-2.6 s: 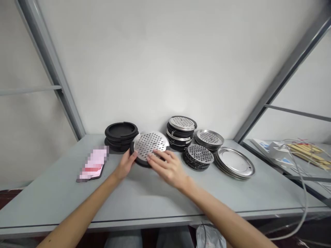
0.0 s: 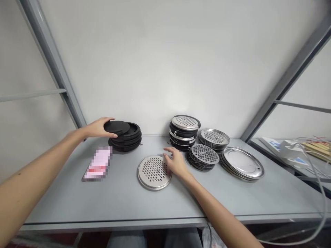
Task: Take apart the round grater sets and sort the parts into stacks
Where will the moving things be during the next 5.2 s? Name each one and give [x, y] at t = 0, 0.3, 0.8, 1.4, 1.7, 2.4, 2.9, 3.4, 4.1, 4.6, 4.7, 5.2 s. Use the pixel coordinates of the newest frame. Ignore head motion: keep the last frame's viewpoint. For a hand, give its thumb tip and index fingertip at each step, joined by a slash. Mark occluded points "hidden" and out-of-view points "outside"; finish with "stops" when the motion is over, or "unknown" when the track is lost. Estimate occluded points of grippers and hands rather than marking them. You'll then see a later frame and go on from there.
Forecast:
black plastic holder: [117, 127] [122, 129] stops
perforated steel lid: [155, 172] [155, 172] [155, 172] [155, 172] [155, 172] [155, 172] [158, 171] [157, 165] [157, 163] [156, 163] [157, 162] [155, 160]
left hand: [117, 135]/[114, 119] [116, 137]/[117, 121] [118, 137]/[123, 118] [122, 136]/[123, 120] [121, 136]/[123, 123] [121, 137]/[126, 122] [154, 181]/[158, 153] [154, 184]/[154, 152] [155, 182]/[156, 152] [154, 183]/[153, 150] [155, 181]/[153, 151] [153, 170]/[152, 153]
right hand: [164, 153]/[162, 149] [137, 140]/[139, 128] [135, 135]/[135, 128] [136, 136]/[135, 129] [135, 138]/[135, 129] [141, 137]/[140, 127] [172, 154]/[169, 153] [172, 158]/[169, 156] [162, 177]/[160, 156] [161, 180]/[157, 155] [162, 177]/[158, 155] [159, 172]/[155, 158]

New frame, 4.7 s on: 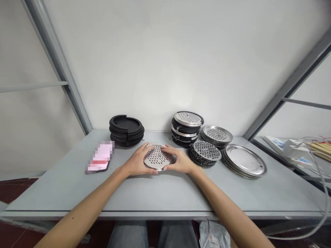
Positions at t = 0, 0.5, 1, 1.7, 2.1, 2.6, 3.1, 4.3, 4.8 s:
perforated steel lid: [158, 157] [156, 155] [155, 149] [249, 152] [247, 153] [230, 142] [217, 133] stops
left hand: [156, 176]/[155, 146] [155, 165]/[154, 148] [154, 157]/[152, 144] [155, 170]/[155, 150] unknown
right hand: [163, 172]/[160, 150] [161, 167]/[157, 153] [168, 154]/[160, 151] [262, 158]/[270, 159] [261, 161]/[265, 161] unknown

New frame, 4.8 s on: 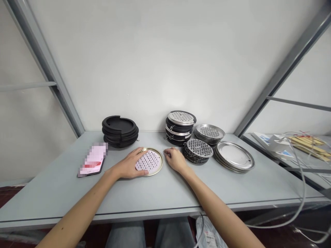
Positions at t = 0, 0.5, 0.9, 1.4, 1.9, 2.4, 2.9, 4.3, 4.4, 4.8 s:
perforated steel lid: [209, 132] [207, 130] [209, 131] [213, 121] [209, 130] stops
lilac perforated disc: [148, 161] [148, 161] [148, 161] [148, 161] [148, 161] [148, 160] [150, 161] [157, 165] stops
gold metal tray: [148, 162] [148, 162] [148, 162] [148, 162] [148, 162] [149, 161] [151, 162] [157, 167] stops
right hand: [166, 154]/[164, 152] [211, 132]/[211, 131] [211, 137]/[209, 138] [216, 128]/[213, 129] [213, 137]/[210, 133] [172, 153]/[168, 151] [167, 153]/[166, 153] [165, 155]/[164, 156] [165, 154]/[164, 156] [167, 153]/[165, 155]

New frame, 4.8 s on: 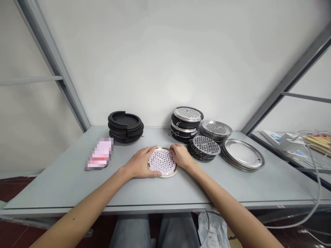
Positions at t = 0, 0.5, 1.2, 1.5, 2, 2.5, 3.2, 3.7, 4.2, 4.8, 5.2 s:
lilac perforated disc: [162, 161] [160, 160] [160, 161] [177, 144] [208, 141] stops
gold metal tray: [162, 163] [160, 161] [160, 163] [159, 163] [159, 163] [159, 160] [260, 148] [245, 150] stops
black plastic holder: [187, 120] [187, 120] [187, 120] [187, 120] [187, 120] [187, 120] [187, 120] [187, 120] [184, 118] [174, 120] [152, 150]
perforated steel lid: [187, 114] [187, 114] [187, 114] [187, 114] [187, 114] [187, 114] [187, 114] [187, 114] [186, 113] [176, 118] [155, 149]
left hand: [161, 176]/[158, 146] [157, 174]/[157, 148] [153, 176]/[156, 146] [151, 175]/[152, 142] [152, 175]/[155, 149] [152, 177]/[155, 147] [152, 159]/[156, 146] [152, 158]/[155, 147] [150, 155]/[152, 150] [148, 148]/[142, 130] [148, 151]/[149, 143]
right hand: [172, 149]/[170, 151] [174, 146]/[171, 143] [168, 150]/[168, 153] [188, 140]/[186, 141] [220, 138]/[218, 139] [175, 174]/[169, 164] [253, 164]/[247, 157] [241, 160]/[238, 155] [182, 121]/[184, 113] [181, 131]/[177, 122] [168, 154]/[163, 148]

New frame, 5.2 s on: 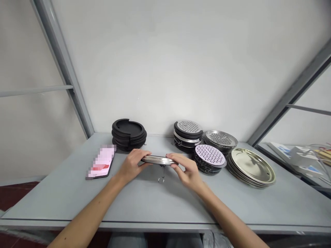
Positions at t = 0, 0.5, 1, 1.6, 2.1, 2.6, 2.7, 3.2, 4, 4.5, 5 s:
black plastic holder: [155, 161] [146, 144] [149, 146] [142, 119] [128, 126] stops
perforated steel lid: [158, 159] [182, 143] [155, 171] [155, 171] [155, 171] [153, 170] [153, 172] [155, 167] [168, 155] [232, 132] [222, 138]
left hand: [151, 162]/[152, 154] [138, 154]/[142, 149] [135, 150]/[138, 148] [121, 123]/[120, 119] [120, 123]/[118, 119] [141, 168]/[141, 145] [151, 189]/[148, 155] [152, 182]/[147, 153] [149, 185]/[145, 152] [150, 185]/[151, 158] [150, 187]/[153, 165]
right hand: [172, 167]/[167, 160] [194, 155]/[193, 146] [165, 172]/[175, 144] [152, 128]/[149, 123] [143, 136]/[133, 124] [152, 185]/[152, 154] [155, 195]/[154, 160] [155, 181]/[156, 166] [182, 159]/[173, 156] [242, 134]/[243, 132] [234, 134]/[237, 131]

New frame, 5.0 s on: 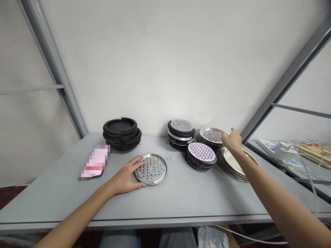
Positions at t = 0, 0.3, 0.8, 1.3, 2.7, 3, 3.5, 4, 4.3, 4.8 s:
silver perforated disc: [151, 169] [151, 169] [151, 169] [158, 168] [160, 169] [159, 169] [159, 170] [154, 169] [154, 169] [158, 160]
silver metal tray: [151, 169] [151, 169] [151, 169] [158, 169] [160, 170] [160, 170] [159, 170] [154, 170] stops
left hand: [143, 185]/[147, 163] [143, 187]/[147, 162] [146, 183]/[145, 156] [154, 171]/[150, 148] [155, 178]/[156, 157] unknown
right hand: [224, 131]/[227, 128] [180, 157]/[172, 152] [169, 159]/[170, 160] [169, 158]/[168, 160] [168, 159]/[168, 160] [169, 159]/[168, 160] [172, 155]/[171, 151] [167, 155]/[164, 153] [166, 158]/[163, 163] [169, 152]/[167, 155]

